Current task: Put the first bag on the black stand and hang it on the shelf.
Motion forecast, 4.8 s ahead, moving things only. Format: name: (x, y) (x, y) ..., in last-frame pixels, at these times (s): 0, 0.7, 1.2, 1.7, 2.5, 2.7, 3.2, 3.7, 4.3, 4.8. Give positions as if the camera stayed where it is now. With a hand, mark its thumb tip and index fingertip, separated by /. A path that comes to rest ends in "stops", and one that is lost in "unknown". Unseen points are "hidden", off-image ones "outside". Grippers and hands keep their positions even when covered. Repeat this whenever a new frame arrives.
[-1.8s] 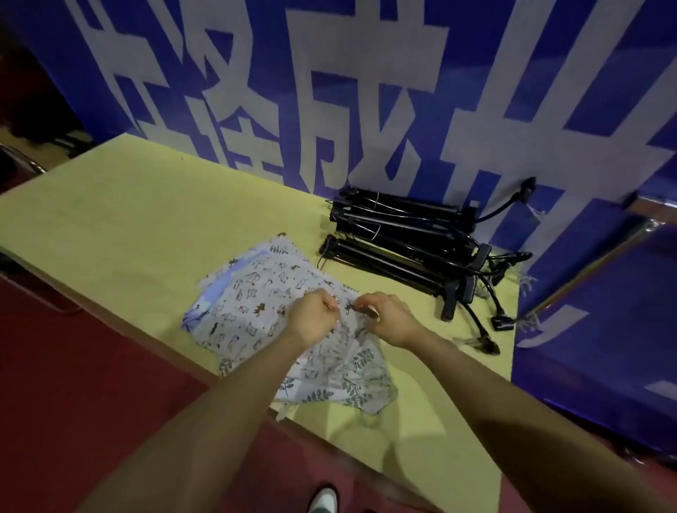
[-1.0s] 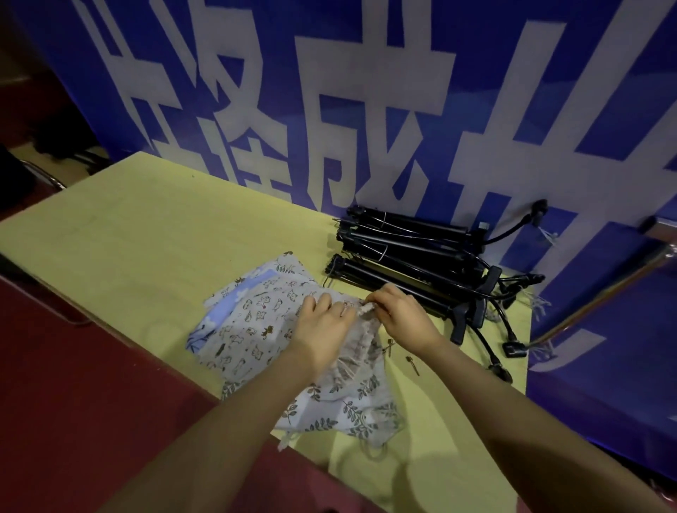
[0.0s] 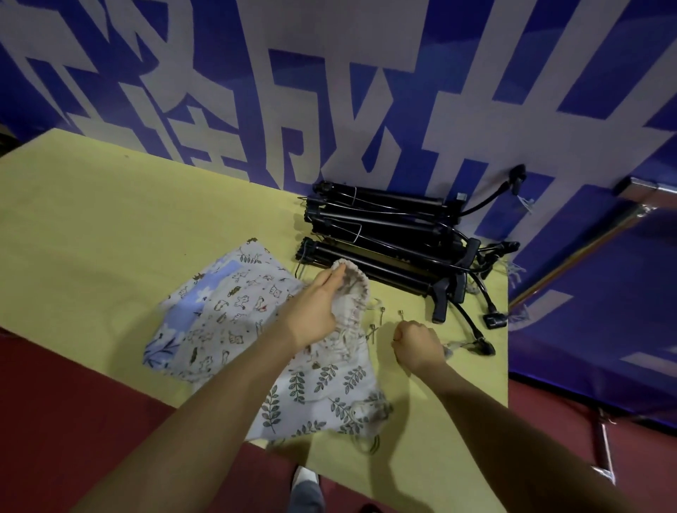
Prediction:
cartoon-print drawstring bag: (264, 323) (290, 304) (291, 278) (290, 283) (298, 292) (291, 296) (298, 301) (301, 291) (294, 287) (309, 280)
black hand pump (stand): (389, 239) (389, 239) (389, 239) (396, 246) (411, 247) (411, 266) (411, 233) (362, 203) (313, 147) (320, 140)
small metal inflation needle: (383, 306) (353, 230) hidden hidden hidden hidden hidden hidden hidden hidden
left hand: (321, 312)/(343, 257) (305, 275)/(314, 215) (290, 231)/(289, 194) (293, 239)/(302, 213) (307, 266)/(308, 217) (297, 272)/(300, 205) (341, 273)/(323, 230) (321, 245)/(294, 219) (308, 238)/(282, 217) (314, 224)/(288, 209)
right hand: (400, 336)/(400, 335) (320, 268)/(322, 263) (331, 223)/(333, 212) (366, 243)/(369, 223) (372, 254)/(365, 208) (369, 271)/(355, 226) (353, 255)/(334, 228) (337, 262)/(346, 254) (330, 246)/(318, 243) (336, 208)/(353, 228)

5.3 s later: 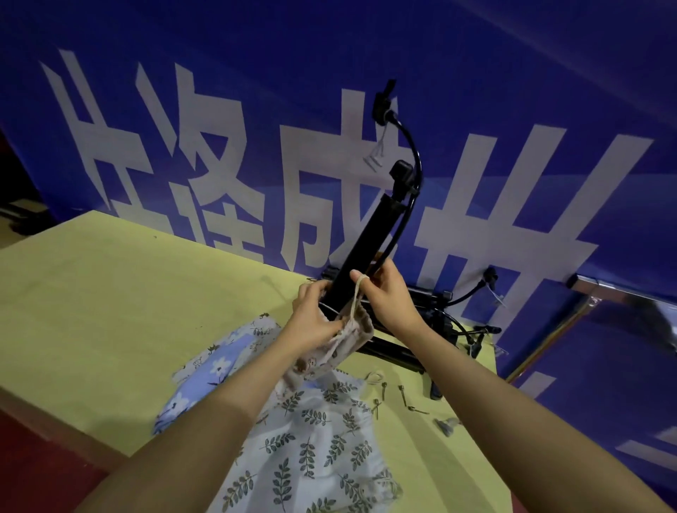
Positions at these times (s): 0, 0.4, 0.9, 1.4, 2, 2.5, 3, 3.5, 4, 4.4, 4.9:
cartoon-print drawstring bag: (328, 349) (324, 351) (330, 363) (333, 369) (325, 343) (328, 359) (331, 359) (368, 326) (359, 343) (350, 340) (459, 351)
black hand pump (stand): (365, 249) (350, 258) (347, 274) (341, 278) (347, 250) (338, 275) (363, 241) (404, 295) (414, 308) (414, 297) (508, 269)
left hand: (347, 316)/(332, 281) (345, 291)/(344, 260) (361, 281)/(342, 278) (353, 288)/(335, 276) (352, 259)/(345, 244) (337, 282)/(329, 261) (387, 248)/(367, 229) (405, 240)/(408, 247) (402, 263)/(405, 268) (408, 263)/(400, 261) (491, 244)/(461, 253)
right hand: (352, 270)/(357, 252) (344, 299)/(342, 273) (367, 296)/(361, 300) (383, 297)/(367, 293) (385, 198)/(387, 221) (369, 198)/(367, 214) (362, 186)/(370, 191) (375, 174)/(387, 181) (443, 153)/(446, 192) (457, 147)/(461, 187) (599, 103)/(605, 155)

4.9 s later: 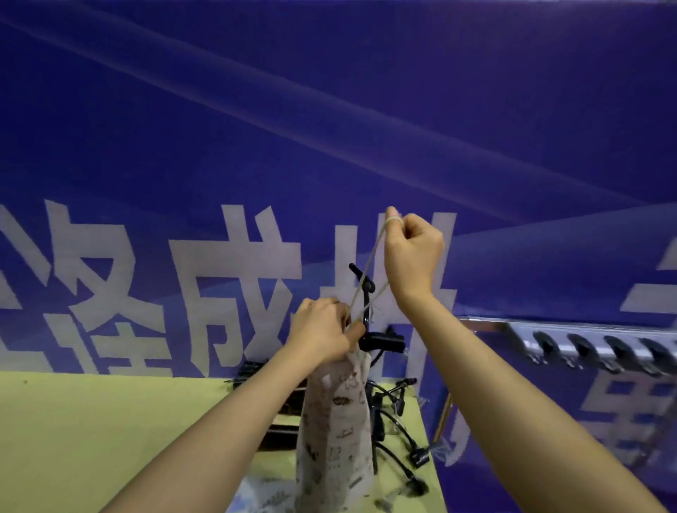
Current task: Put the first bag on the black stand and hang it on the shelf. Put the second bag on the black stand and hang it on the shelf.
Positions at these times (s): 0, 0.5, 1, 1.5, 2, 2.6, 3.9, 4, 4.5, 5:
cartoon-print drawstring bag: (334, 434) (496, 460) outside (518, 498) (509, 497) (504, 433) (506, 449) stops
leaf-print drawstring bag: (275, 495) (275, 495) (275, 495) (275, 495) (275, 495) (275, 495) (275, 495) (275, 495) outside outside
black hand pump (stand): (370, 341) (537, 361) (588, 444) (560, 440) (545, 481) (510, 434) (503, 434) stops
left hand: (363, 318)/(343, 330) (557, 332)/(526, 346) (588, 378)/(590, 384) (575, 415)/(588, 421) (542, 389)/(557, 397) (517, 370)/(525, 373) (352, 448)/(357, 451) (319, 472)/(324, 473) (273, 492)/(275, 479) (266, 483)/(262, 471)
right hand: (392, 211)/(402, 246) (606, 230)/(630, 261) (596, 364)/(612, 373) (575, 381)/(566, 370) (563, 366)/(558, 371) (549, 364)/(546, 370) (394, 448)/(386, 448) (368, 468)/(360, 468) (313, 507)/(293, 490) (280, 482)/(285, 483)

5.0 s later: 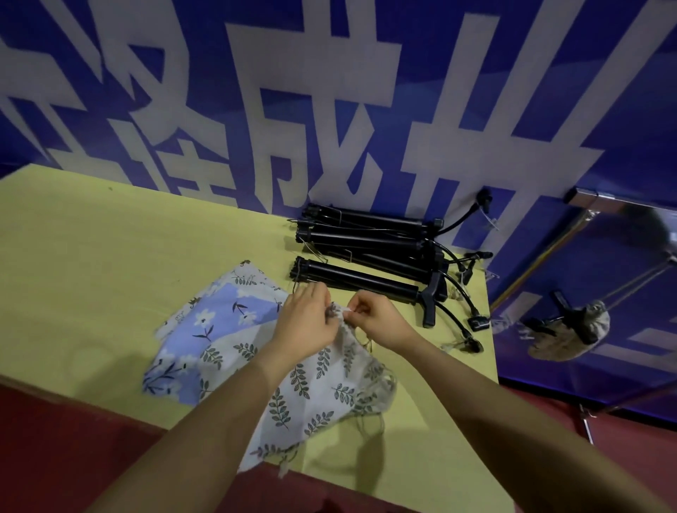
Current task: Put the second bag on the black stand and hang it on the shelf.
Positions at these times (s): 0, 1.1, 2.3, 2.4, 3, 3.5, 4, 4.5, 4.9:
leaf-print drawstring bag: (296, 379) (295, 362) (294, 369) (295, 368) (304, 369) (300, 378) (300, 372) (296, 364) (290, 359)
black hand pump (stand): (363, 282) (363, 282) (363, 282) (363, 282) (370, 280) (369, 280) (382, 260) (419, 272) (420, 294)
left hand: (331, 311)/(327, 301) (357, 321)/(366, 271) (307, 302)/(318, 254) (307, 301)/(318, 254) (326, 277)/(330, 262) (318, 279)/(321, 265) (316, 279)/(323, 263) (321, 295)/(326, 258) (306, 307)/(306, 258)
right hand: (343, 313)/(348, 315) (416, 340)/(412, 324) (332, 310)/(337, 286) (332, 315)/(337, 285) (372, 285)/(371, 267) (363, 286)/(365, 271) (370, 266)/(380, 247) (409, 281)/(414, 256) (414, 307)/(414, 278)

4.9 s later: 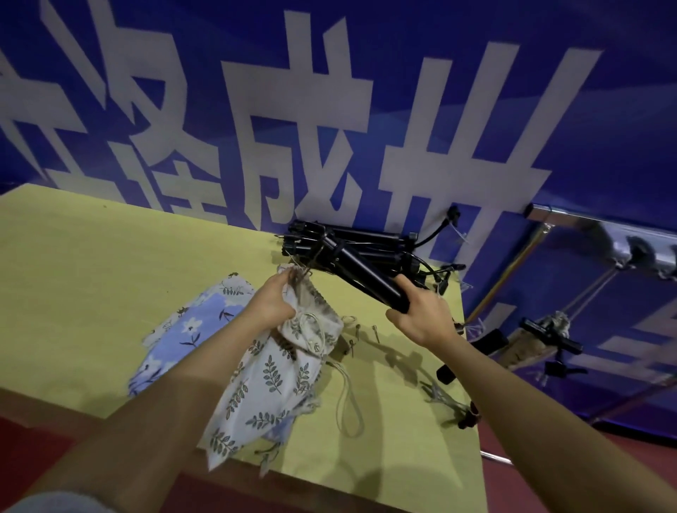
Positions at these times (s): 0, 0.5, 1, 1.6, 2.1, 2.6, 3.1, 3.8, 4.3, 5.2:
leaf-print drawstring bag: (275, 370) (265, 375) (273, 377) (266, 362) (289, 343) (294, 333) (298, 336) (300, 335) (304, 340) (310, 322)
black hand pump (stand): (394, 296) (378, 307) (356, 234) (322, 206) (316, 207) (317, 215) (306, 234) (303, 225) (313, 226) (316, 208)
left hand: (289, 310)/(289, 266) (297, 312)/(311, 258) (327, 286)/(320, 272) (306, 265)/(296, 251) (293, 263)/(283, 248) (295, 240)/(284, 201) (297, 241)/(316, 192) (310, 222)/(304, 190) (319, 224)/(313, 194) (324, 226)/(322, 194)
right hand: (388, 308)/(388, 282) (372, 311)/(360, 291) (354, 266)/(342, 247) (319, 295)/(313, 293) (299, 228)/(309, 220) (303, 248)/(321, 242) (309, 267)/(318, 270) (349, 265)/(316, 240) (318, 282)/(328, 277) (382, 191)/(370, 186)

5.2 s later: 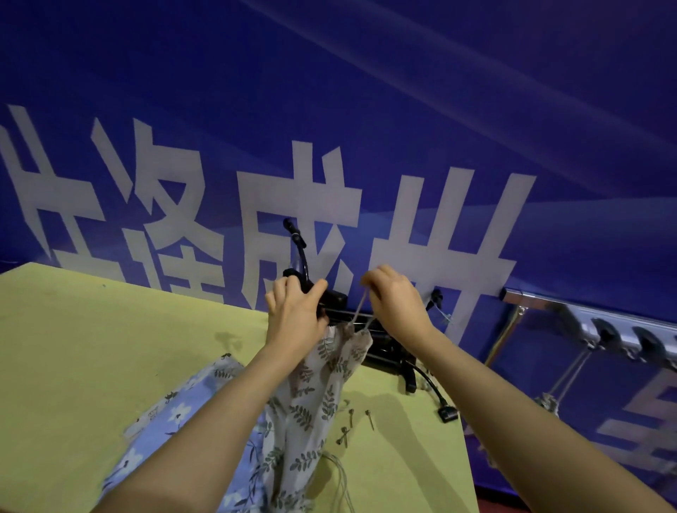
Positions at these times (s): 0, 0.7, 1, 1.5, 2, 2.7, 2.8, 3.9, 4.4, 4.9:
leaf-print drawstring bag: (307, 407) (301, 404) (297, 397) (364, 407) outside outside outside (671, 512) (675, 500) (663, 452)
black hand pump (stand): (315, 296) (317, 306) (316, 305) (362, 300) (592, 362) (652, 455) (654, 452) outside (667, 480) (651, 433)
left hand: (321, 311)/(320, 283) (337, 309)/(326, 305) (332, 311)/(325, 296) (384, 305)/(380, 290) (656, 370)/(622, 356) outside/(656, 474) outside/(660, 466) outside (661, 407)/outside (634, 360)/(648, 370)
right hand: (373, 281)/(362, 277) (347, 236)/(355, 267) (338, 222)/(349, 236) (411, 159)/(433, 197) (631, 245)/outside outside outside outside (673, 402)/(655, 389) (662, 365)/(660, 370)

